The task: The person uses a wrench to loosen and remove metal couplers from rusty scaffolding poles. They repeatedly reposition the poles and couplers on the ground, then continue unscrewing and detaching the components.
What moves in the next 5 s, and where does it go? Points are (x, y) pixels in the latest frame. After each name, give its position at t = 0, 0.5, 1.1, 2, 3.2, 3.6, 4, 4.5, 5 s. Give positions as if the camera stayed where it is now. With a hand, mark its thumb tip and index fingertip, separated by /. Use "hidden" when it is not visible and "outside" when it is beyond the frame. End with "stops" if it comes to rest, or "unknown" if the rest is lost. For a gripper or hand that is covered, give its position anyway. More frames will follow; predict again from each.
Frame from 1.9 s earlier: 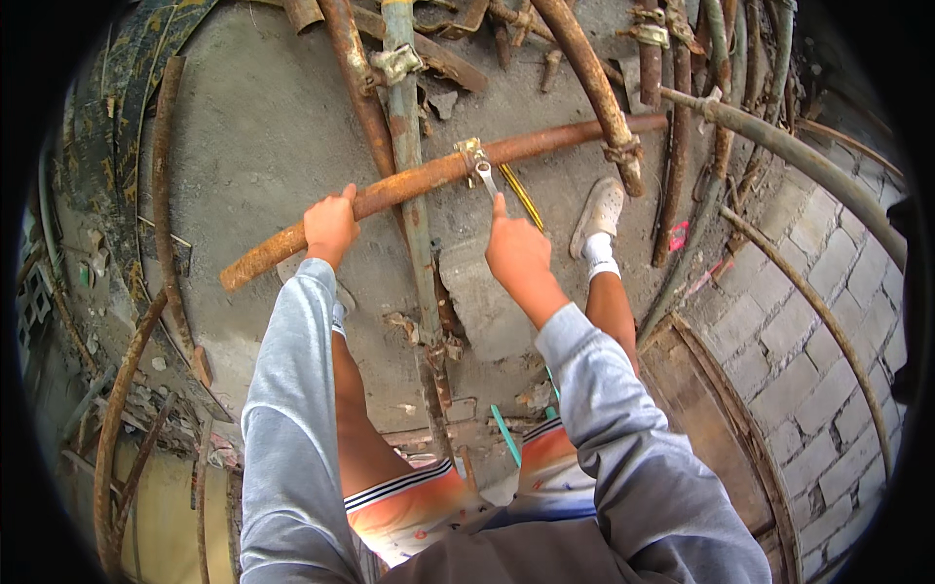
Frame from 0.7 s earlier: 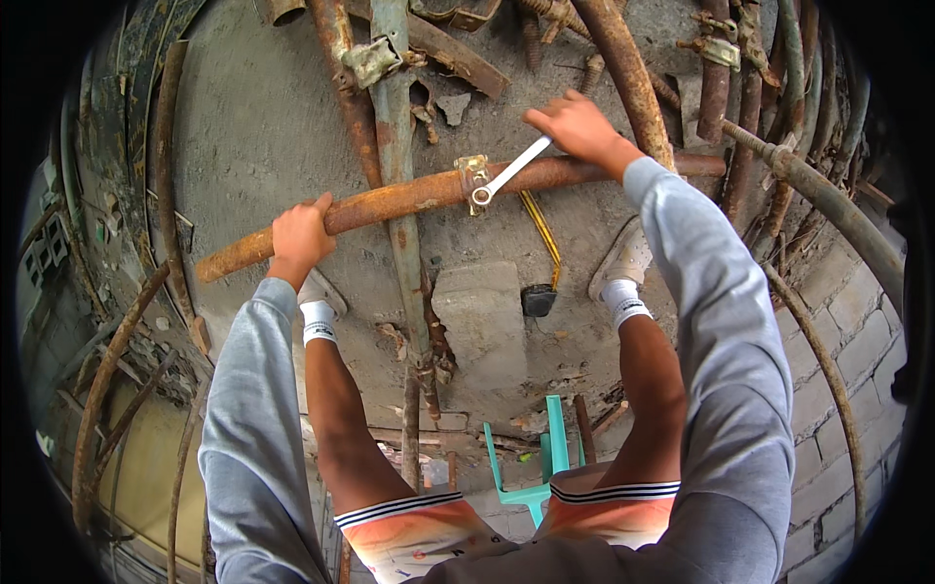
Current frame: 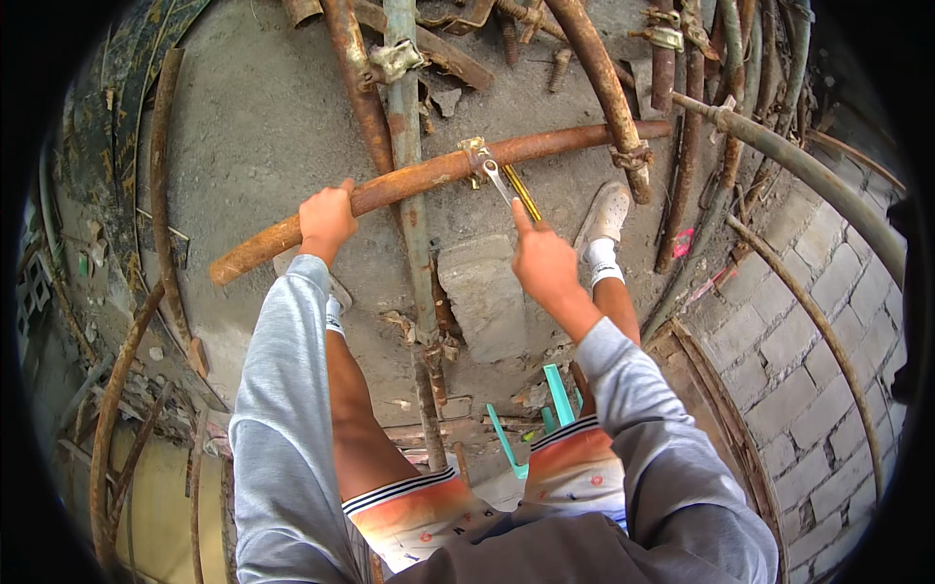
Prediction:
silver combination wrench: (505, 194) (501, 184) (518, 161) (501, 190) (529, 173) (502, 140) (514, 149) (527, 151) (514, 207)
left hand: (343, 213)/(346, 194) (350, 209)/(355, 189) (338, 214)/(342, 186) (343, 212)/(345, 191) (342, 216)/(349, 188) (338, 216)/(342, 190) (340, 222)/(341, 198) (344, 213)/(349, 188) (390, 208)/(391, 174)
right hand: (527, 243)/(522, 198) (512, 223)/(510, 188) (557, 160)/(548, 155) (524, 241)/(517, 195) (566, 178)/(541, 161) (508, 100)/(491, 89) (524, 126)/(539, 119) (543, 118)/(553, 117) (526, 253)/(530, 205)

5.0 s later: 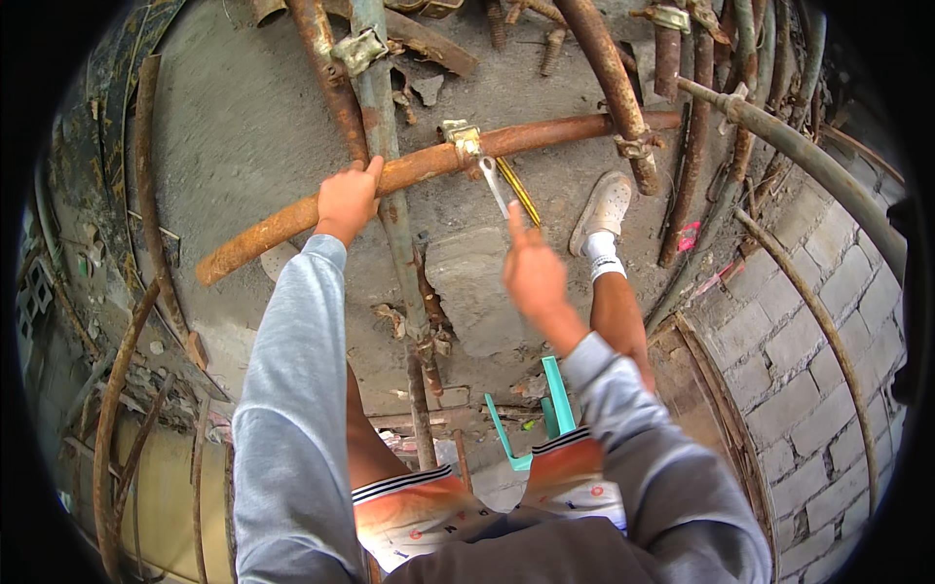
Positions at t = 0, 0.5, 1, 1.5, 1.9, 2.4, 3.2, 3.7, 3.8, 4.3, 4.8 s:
silver combination wrench: (501, 201) (483, 188) (525, 151) (507, 128) (497, 136) (513, 51) (486, 196) (514, 175) (519, 156) (501, 121) (511, 112)
right hand: (515, 250)/(519, 199) (484, 244)/(493, 197) (564, 149)/(544, 134) (516, 88)/(512, 84) (515, 100)/(505, 97) (547, 74)/(538, 56) (490, 255)/(492, 210) (556, 196)/(524, 172) (562, 163)/(539, 146) (515, 80)/(503, 74) (513, 66)/(495, 62)

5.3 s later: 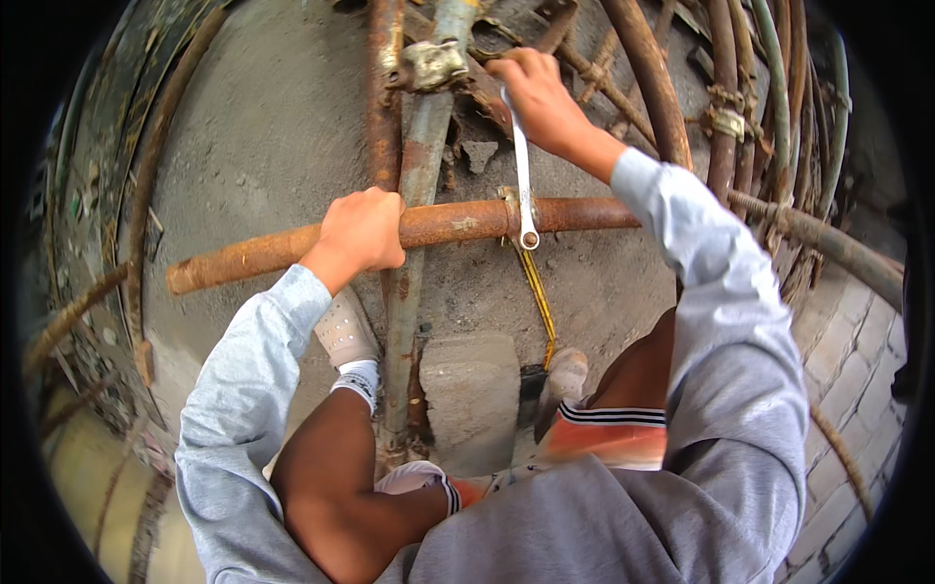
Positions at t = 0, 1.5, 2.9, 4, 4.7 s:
silver combination wrench: (522, 164) (476, 282) (540, 276) (527, 198) (528, 184)
short rusty scaffolding pole: (453, 222) (466, 234) (473, 188) (432, 224) (421, 225)
left hand: (386, 246)/(385, 225) (396, 264)/(387, 237) (353, 198)/(357, 181) (317, 242)/(320, 226) (330, 249)/(334, 231)
right hand: (498, 98)/(487, 76) (376, 339)/(413, 321) (551, 332)/(558, 314) (552, 154)/(545, 147) (529, 130)/(565, 119)

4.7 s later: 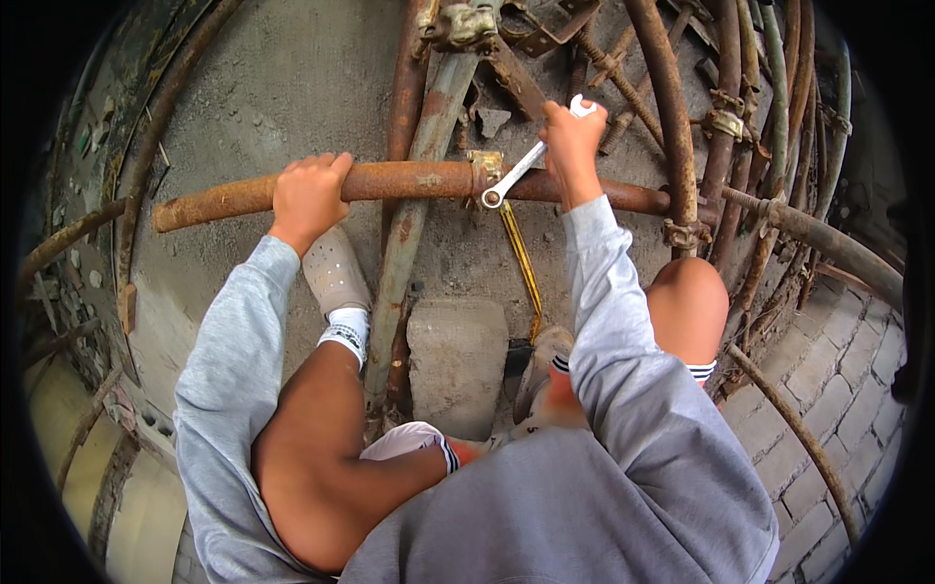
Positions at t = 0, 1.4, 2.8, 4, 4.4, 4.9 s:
silver combination wrench: (533, 153) (432, 211) (510, 255) (541, 191) (546, 213) (615, 262)
right hand: (541, 103)/(574, 99) (330, 269)/(345, 236) (500, 278)/(515, 285) (565, 199)/(599, 186) (561, 230)/(596, 226) (609, 214)/(620, 205)

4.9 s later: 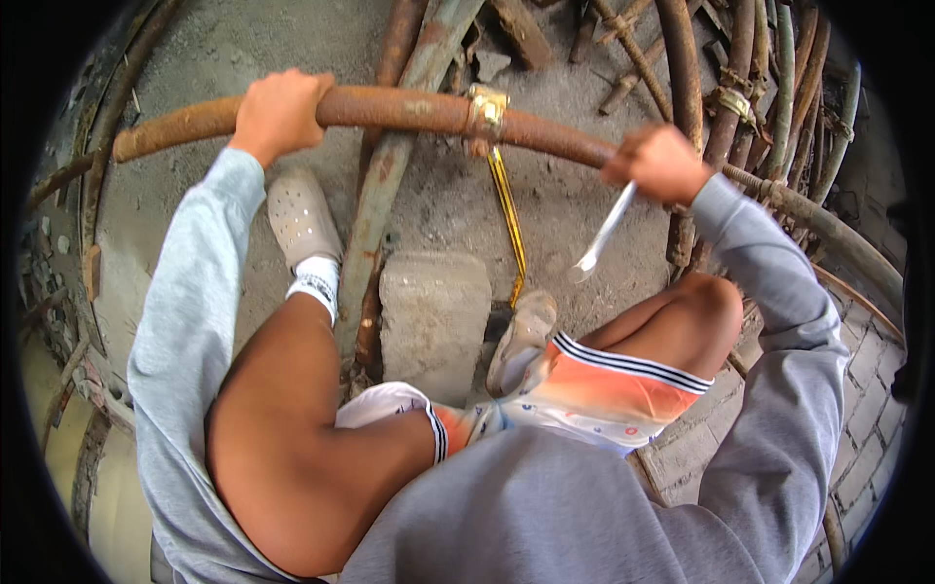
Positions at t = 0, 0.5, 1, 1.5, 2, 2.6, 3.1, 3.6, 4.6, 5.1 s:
silver combination wrench: (614, 219) (635, 67) (582, 125) (534, 181) (531, 233) (508, 114) (616, 214) (663, 192) (563, 131) outside
short rusty scaffolding pole: (413, 111) (415, 105) (416, 105) (422, 111) (424, 163) (416, 252) stops
brass-colored scaffold coupler: (486, 114) (486, 114) (486, 114) (486, 114) (486, 114) (529, 126) (692, 258) (734, 244) (562, 155) (539, 179)
rusty open scaffold coupler: (465, 61) (465, 61) (465, 61) (465, 61) (465, 61) (465, 61) (438, 54) (474, 97) (495, 113) (513, 140)
left hand: (306, 116)/(321, 93) (304, 117)/(318, 91) (306, 112)/(320, 88) (307, 114)/(321, 92) (308, 171)/(311, 149) (464, 87)/(460, 77) (484, 64)/(472, 28) (518, 91)/(512, 72) (557, 119)/(515, 121) (539, 171)/(524, 188)
right hand: (610, 168)/(622, 161) (645, 118)/(639, 134) (631, 108)/(624, 117) (573, 204)/(588, 200) (564, 223)/(583, 227) (545, 131)/(545, 127) (641, 258)/(652, 247) (679, 233)/(686, 226) (574, 164)/(574, 155) outside

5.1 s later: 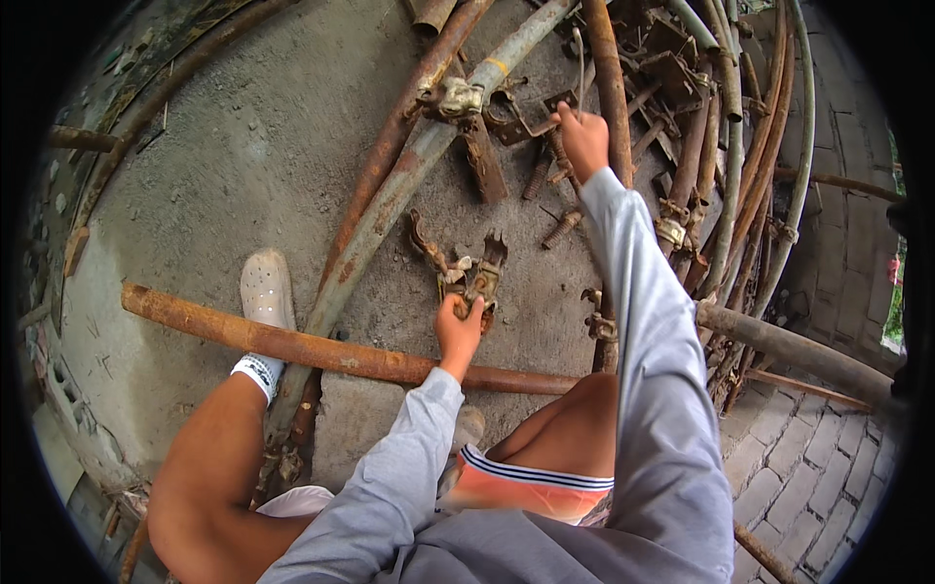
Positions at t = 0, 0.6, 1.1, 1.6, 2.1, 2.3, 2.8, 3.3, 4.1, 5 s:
silver combination wrench: (580, 76) hidden hidden hidden (633, 226) (585, 271) (645, 246) (527, 62) hidden hidden
brass-colored scaffold coupler: (470, 304) (514, 313) (493, 314) (481, 320) (500, 322) (487, 327) (520, 285) (180, 24) hidden hidden
rusty open scaffold coupler: (460, 266) (509, 269) (470, 269) (463, 270) (471, 262) (468, 258) (500, 201) (247, 40) hidden hidden
dull metal scaffold coupler: (505, 109) (571, 119) (510, 112) (529, 97) (602, 255) (564, 308) (610, 238) (418, 98) hidden hidden
left hand: (480, 297)/(464, 311) (486, 315)/(478, 311) (490, 308)/(482, 312) (473, 307)/(473, 265) (481, 315)/(487, 300) (485, 302)/(485, 296) (498, 257)/(500, 231) (285, 95)/(287, 67) unknown
right hand: (552, 107)/(550, 127) (522, 109)/(527, 118) (491, 123)/(506, 120) (556, 97)/(563, 103) (607, 262)/(603, 261) (564, 314)/(572, 314) (601, 273)/(611, 276) (420, 169)/(476, 173) unknown

